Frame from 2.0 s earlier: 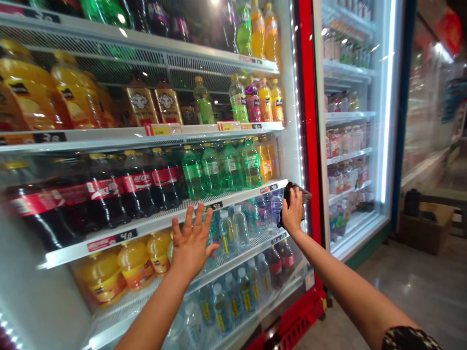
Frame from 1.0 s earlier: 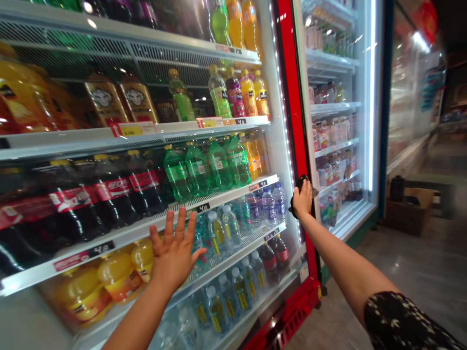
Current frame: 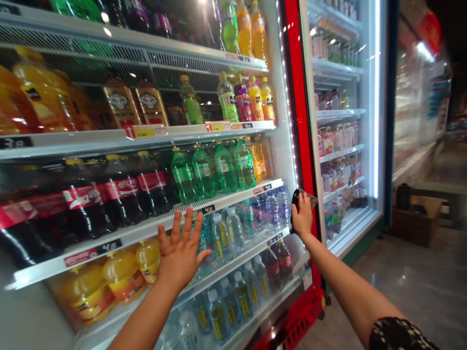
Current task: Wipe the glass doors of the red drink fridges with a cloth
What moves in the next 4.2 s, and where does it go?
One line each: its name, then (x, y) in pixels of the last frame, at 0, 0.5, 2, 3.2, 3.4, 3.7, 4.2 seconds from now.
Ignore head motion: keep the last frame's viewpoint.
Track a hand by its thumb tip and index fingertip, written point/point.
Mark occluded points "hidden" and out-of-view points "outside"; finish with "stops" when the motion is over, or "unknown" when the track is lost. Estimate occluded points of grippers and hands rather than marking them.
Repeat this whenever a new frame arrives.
dark grey and yellow cloth: (301, 207) (293, 209) (258, 224) (219, 224) (225, 249) (216, 234) (211, 237)
left hand: (211, 249)/(201, 216) (210, 250)/(202, 216) (212, 256)/(204, 218) (172, 293)/(172, 245) (172, 296)/(172, 246) (172, 295)/(173, 246) (135, 348)/(131, 298)
right hand: (291, 205)/(297, 192) (284, 209)/(287, 193) (249, 237)/(241, 225) (204, 237)/(196, 221) (217, 268)/(199, 267) (203, 247)/(190, 232) (200, 246)/(181, 236)

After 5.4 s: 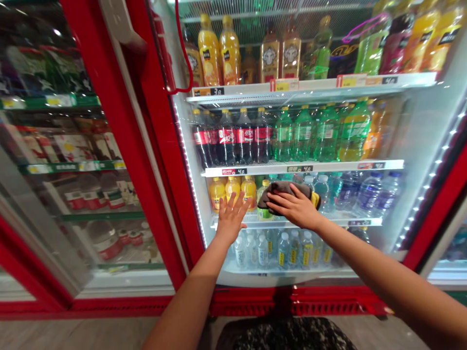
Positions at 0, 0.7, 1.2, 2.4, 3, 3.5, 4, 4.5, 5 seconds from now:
dark grey and yellow cloth: (288, 197) (272, 189) (267, 177) (229, 188) (224, 177) (211, 185) (198, 204) (205, 212) (225, 218)
left hand: (244, 228)/(250, 199) (220, 238)/(218, 211) (220, 237)/(218, 210) (221, 241)/(218, 212) (207, 254)/(205, 224) (205, 260)/(204, 228) (209, 260)/(204, 230) (200, 266)/(205, 242) (201, 268)/(198, 240)
right hand: (280, 207)/(265, 203) (261, 196)/(249, 185) (254, 183)/(240, 171) (215, 202)/(204, 201) (210, 192)/(196, 187) (197, 201)/(183, 197) (186, 219)/(176, 217) (195, 230)/(185, 230) (214, 234)/(203, 233)

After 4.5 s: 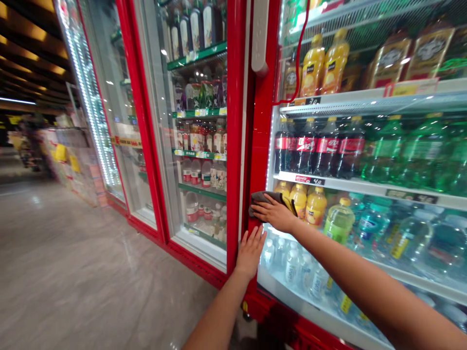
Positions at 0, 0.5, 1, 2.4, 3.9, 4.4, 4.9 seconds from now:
dark grey and yellow cloth: (273, 204) (292, 217) (316, 219) (374, 235) outside outside outside
left hand: (257, 251)/(266, 232) (259, 252)/(263, 227) (272, 246)/(275, 219) (321, 243)/(332, 212) (346, 251)/(366, 220) (348, 251)/(366, 219) (384, 271)/(427, 249)
right hand: (262, 217)/(254, 214) (278, 228)/(268, 223) (302, 229)/(289, 218) (357, 240)/(344, 219) (437, 255)/(445, 229) outside outside

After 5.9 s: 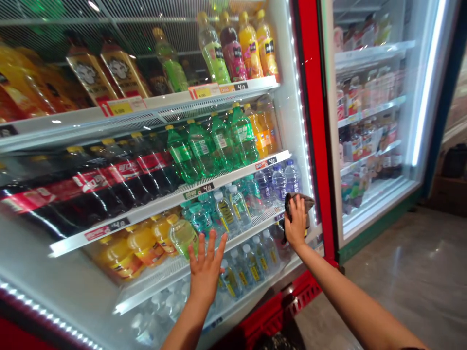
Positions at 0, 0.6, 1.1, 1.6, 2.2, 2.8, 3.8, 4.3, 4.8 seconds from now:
dark grey and yellow cloth: (298, 214) (314, 190) (319, 179) (316, 202) (292, 217) (292, 226) (253, 238) (240, 242) (231, 250)
left hand: (220, 266)/(226, 238) (221, 260)/(224, 238) (222, 261)/(224, 238) (222, 262)/(224, 238) (219, 264)/(226, 238) (221, 266)/(226, 238) (191, 290)/(207, 269) (195, 288)/(207, 270) (194, 293)/(207, 271)
right hand: (288, 212)/(291, 194) (302, 189)/(307, 173) (312, 175)/(321, 164) (308, 200)/(318, 188) (288, 222)/(281, 205) (287, 231)/(275, 215) (250, 239)/(236, 226) (237, 242)/(223, 232) (229, 250)/(213, 240)

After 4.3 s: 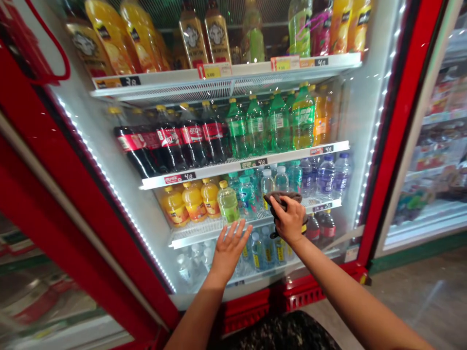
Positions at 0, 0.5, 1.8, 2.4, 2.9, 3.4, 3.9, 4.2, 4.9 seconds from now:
dark grey and yellow cloth: (286, 212) (277, 217) (253, 224) (231, 240) (226, 245) (215, 252) (210, 255) (201, 256) (184, 260)
left hand: (237, 240)/(252, 228) (237, 243)/(252, 228) (210, 257)/(219, 241) (196, 278)/(203, 254) (180, 289)/(182, 262) (168, 295)/(172, 266) (166, 296)/(175, 268) (156, 307)/(163, 275) (163, 308)/(141, 302)
right hand: (280, 212)/(273, 198) (272, 217)/(263, 203) (248, 223)/(234, 212) (225, 240)/(209, 233) (218, 248)/(202, 245) (201, 268)/(189, 268) (193, 272)/(179, 275) (188, 272)/(167, 273) (170, 278)/(153, 278)

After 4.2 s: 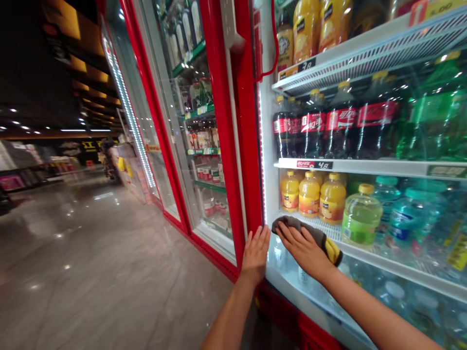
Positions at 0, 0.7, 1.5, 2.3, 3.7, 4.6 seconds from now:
dark grey and yellow cloth: (307, 239) (288, 231) (278, 238) (272, 241) (330, 264) (392, 310)
left hand: (259, 248)/(270, 230) (260, 253)/(251, 237) (258, 256)/(254, 238) (254, 258)/(251, 241) (274, 258)/(276, 240) (325, 276)/(335, 259)
right hand: (291, 243)/(276, 231) (273, 236)/(263, 228) (266, 245)/(258, 238) (258, 248)/(253, 243) (311, 261)/(299, 247) (377, 303)/(353, 276)

